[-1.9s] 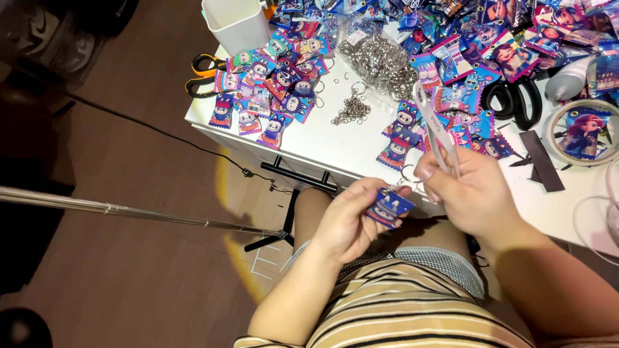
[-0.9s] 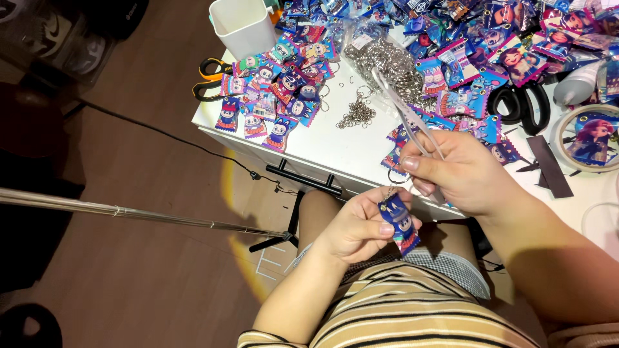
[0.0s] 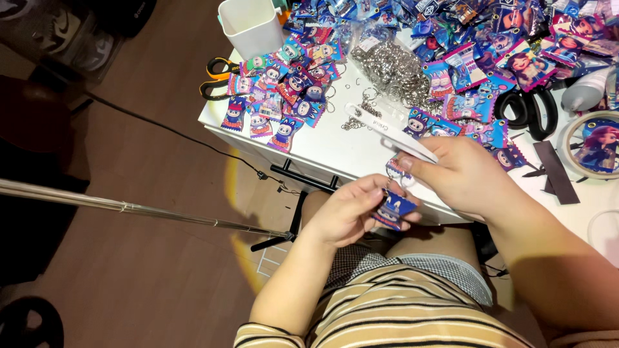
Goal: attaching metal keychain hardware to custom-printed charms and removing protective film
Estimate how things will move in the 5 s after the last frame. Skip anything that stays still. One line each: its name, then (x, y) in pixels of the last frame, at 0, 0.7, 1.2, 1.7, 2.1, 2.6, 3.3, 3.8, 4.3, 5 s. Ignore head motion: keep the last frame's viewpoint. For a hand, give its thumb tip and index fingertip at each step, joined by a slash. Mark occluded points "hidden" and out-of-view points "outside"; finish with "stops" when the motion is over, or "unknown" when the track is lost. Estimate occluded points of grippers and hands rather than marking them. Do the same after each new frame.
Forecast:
blue bunny charm keychain: (392, 209) (325, 126) (282, 74) stops
white Cricut tweezers: (392, 132) (560, 86) (560, 79) (524, 107) hidden hidden (534, 117) stops
metal key ring with chain: hidden hidden hidden hidden hidden hidden (440, 109) (447, 113) (435, 118) (449, 131)
left hand: (383, 194)/(398, 195) (279, 51)/(280, 40) (346, 98)/(357, 92) (368, 120)/(368, 108) (426, 98)/(426, 83) (437, 85)/(428, 89) (438, 96)/(432, 102) (438, 111)/(433, 121) (429, 113)/(428, 117) (436, 145)/(435, 144)
right hand: (403, 161)/(398, 169) (561, 114)/(514, 118) (557, 120)/(556, 119) (522, 133)/(540, 119) (467, 105)/(468, 96) (469, 98)/(467, 94) (461, 119)/(454, 105) (457, 120)/(460, 106) (446, 122)/(445, 119) (455, 127)/(479, 92)

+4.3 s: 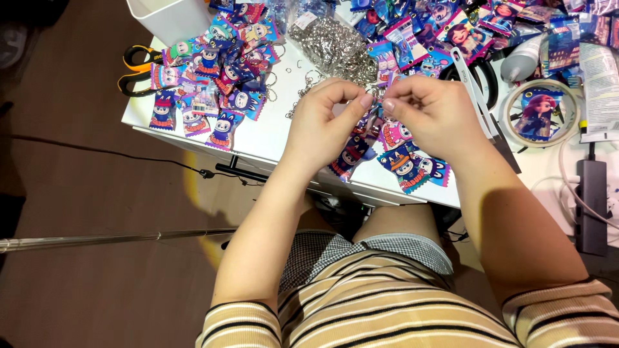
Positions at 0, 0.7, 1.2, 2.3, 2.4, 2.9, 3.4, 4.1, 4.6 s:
blue charm with red-hatted bunny: (351, 155) hidden hidden hidden hidden (356, 143) stops
metal key ring with chain: (376, 101) (392, 113) (377, 131) (377, 136) (378, 137) (386, 123) (389, 117) (389, 119) (384, 121)
left hand: (367, 96)/(368, 100) (378, 130)/(378, 128) (366, 133)/(370, 125) (370, 134)/(372, 133) (370, 139)/(372, 134) (359, 159)/(346, 147) (320, 123)/(315, 118) (312, 130)/(310, 123) (321, 128)/(319, 128)
right hand: (389, 103)/(387, 100) (397, 109)/(418, 68) (384, 130)/(405, 84) (383, 131)/(387, 105) (384, 131)/(390, 103) (388, 125)/(410, 97) (392, 115)/(412, 88) (390, 117)/(408, 91) (387, 122)/(402, 92)

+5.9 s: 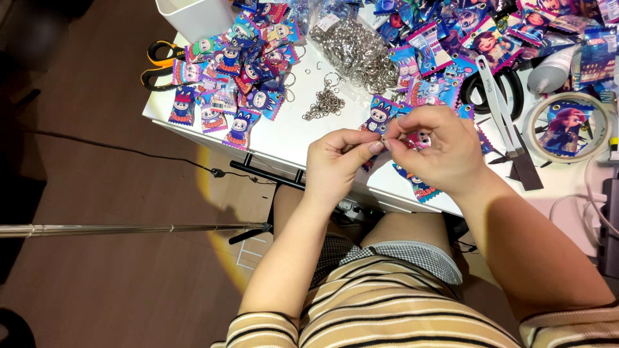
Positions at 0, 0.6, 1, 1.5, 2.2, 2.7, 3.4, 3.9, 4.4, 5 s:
blue charm with red-hatted bunny: (370, 158) hidden hidden hidden (373, 146) (374, 142) (374, 151) (382, 142) (383, 157) (374, 161)
metal key ring with chain: (384, 141) (384, 141) (381, 142) (383, 143) (392, 132) (412, 123) (392, 139) (406, 141) (394, 148) (393, 158)
left hand: (379, 143)/(374, 132) (379, 146)/(377, 136) (375, 142)/(376, 134) (378, 143)/(379, 136) (386, 137)/(384, 127) (377, 154)/(365, 131) (384, 153)/(377, 135) (381, 150)/(391, 137) (383, 147)/(381, 122) (385, 157)/(388, 144)
right hand: (389, 137)/(403, 124) (390, 135)/(399, 118) (388, 137)/(382, 132) (390, 137)/(388, 135) (393, 130)/(395, 134) (417, 120)/(417, 119) (394, 137)/(392, 135) (405, 133)/(403, 130) (390, 141)/(395, 142) (395, 153)/(396, 152)

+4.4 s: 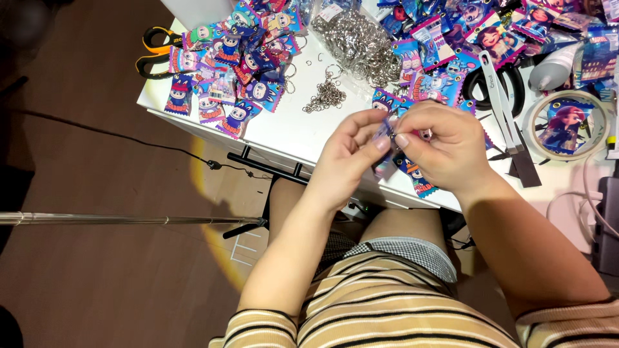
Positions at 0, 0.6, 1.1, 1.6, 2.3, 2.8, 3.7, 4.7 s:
white Cricut tweezers: (500, 99) (500, 99) (500, 99) (500, 99) (500, 99) (503, 106) (512, 228) (503, 252)
blue charm with red-hatted bunny: (386, 150) (377, 154) (371, 161) (370, 162) (357, 171) (346, 189) (373, 232) (368, 241)
metal key ring with chain: (397, 141) (396, 151) (390, 161) (390, 161) hidden hidden hidden hidden
left hand: (386, 141)/(383, 115) (387, 150)/(390, 138) (387, 160)/(391, 146) (381, 161)/(385, 153) (375, 170)/(377, 163) (362, 186)/(362, 180) (390, 247)/(395, 235) (388, 262)/(395, 250)
right hand: (393, 134)/(398, 135) (398, 147)/(399, 145) (389, 155)/(393, 153) (393, 157)/(393, 150) (454, 133)/(457, 132) (530, 128)/(536, 127) (495, 241)/(461, 223) (429, 265)/(428, 255)

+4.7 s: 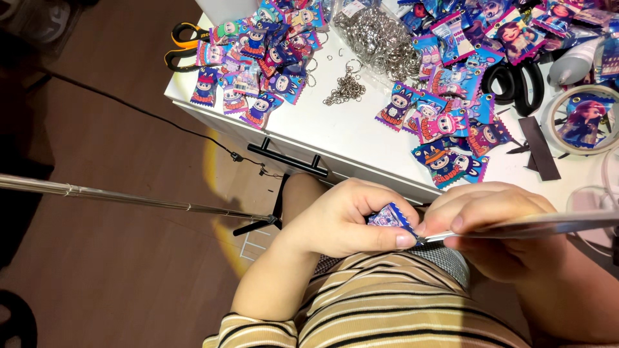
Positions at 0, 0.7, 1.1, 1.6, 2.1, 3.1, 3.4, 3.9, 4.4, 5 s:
white Cricut tweezers: (527, 227) (527, 239) (526, 247) (526, 259) (526, 243) (519, 251) (518, 239) (519, 251) (519, 255) (518, 267)
blue charm with red-hatted bunny: (390, 222) (386, 222) (387, 225) (389, 221) (385, 216) (380, 214) (380, 216) (381, 216) (381, 216) (381, 206)
left hand: (410, 243)/(416, 232) (408, 243)/(410, 236) (408, 246)/(413, 236) (410, 243)/(415, 233) (407, 237)/(410, 228) (402, 232)/(405, 224) (400, 235)/(404, 225) (403, 238)/(405, 227) (403, 236)/(404, 226) (402, 225)/(402, 217)
right hand: (453, 242)/(452, 233) (456, 252)/(459, 231) (457, 254)/(459, 249) (449, 252)/(458, 240) (457, 253)/(467, 234) (441, 248)/(456, 232) (448, 247)/(454, 226) (451, 250)/(455, 237) (453, 251)/(453, 236) (438, 240)/(443, 241)

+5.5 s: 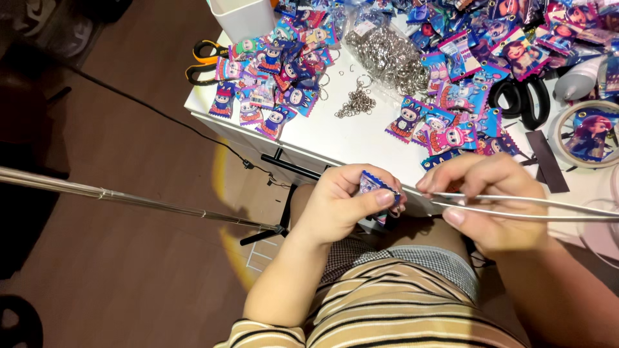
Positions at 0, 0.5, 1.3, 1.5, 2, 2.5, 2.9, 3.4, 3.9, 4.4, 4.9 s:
white Cricut tweezers: (527, 207) (422, 209) (459, 150) (472, 149) (463, 224) (462, 186) (452, 134) (439, 108) (467, 115) (465, 59) (528, 66)
blue charm with red-hatted bunny: (377, 196) (373, 186) (383, 203) (378, 199) (382, 195) (389, 197) (390, 188) (397, 202) (401, 201) (417, 193) (417, 192)
metal key ring with chain: (395, 212) (387, 188) (416, 169) (418, 167) (418, 195) (425, 173) (417, 156) (417, 149) (424, 159) (427, 125) (437, 146)
left hand: (393, 196)/(396, 193) (382, 178)/(385, 171) (398, 200)/(404, 187) (391, 193)/(398, 180) (401, 197)/(411, 189) (406, 201)/(415, 179) (406, 211)/(405, 163) (390, 212)/(423, 211) (399, 198)/(425, 201) (396, 190)/(429, 193) (402, 206)/(423, 173)
right hand: (451, 215)/(471, 197) (389, 202)/(395, 190) (422, 155)/(423, 145) (434, 153)/(431, 142) (423, 193)/(419, 183) (429, 165)/(428, 160) (432, 154)/(432, 138) (429, 143)/(425, 133) (434, 164)/(442, 158) (430, 108)/(446, 98) (450, 123)/(452, 123)

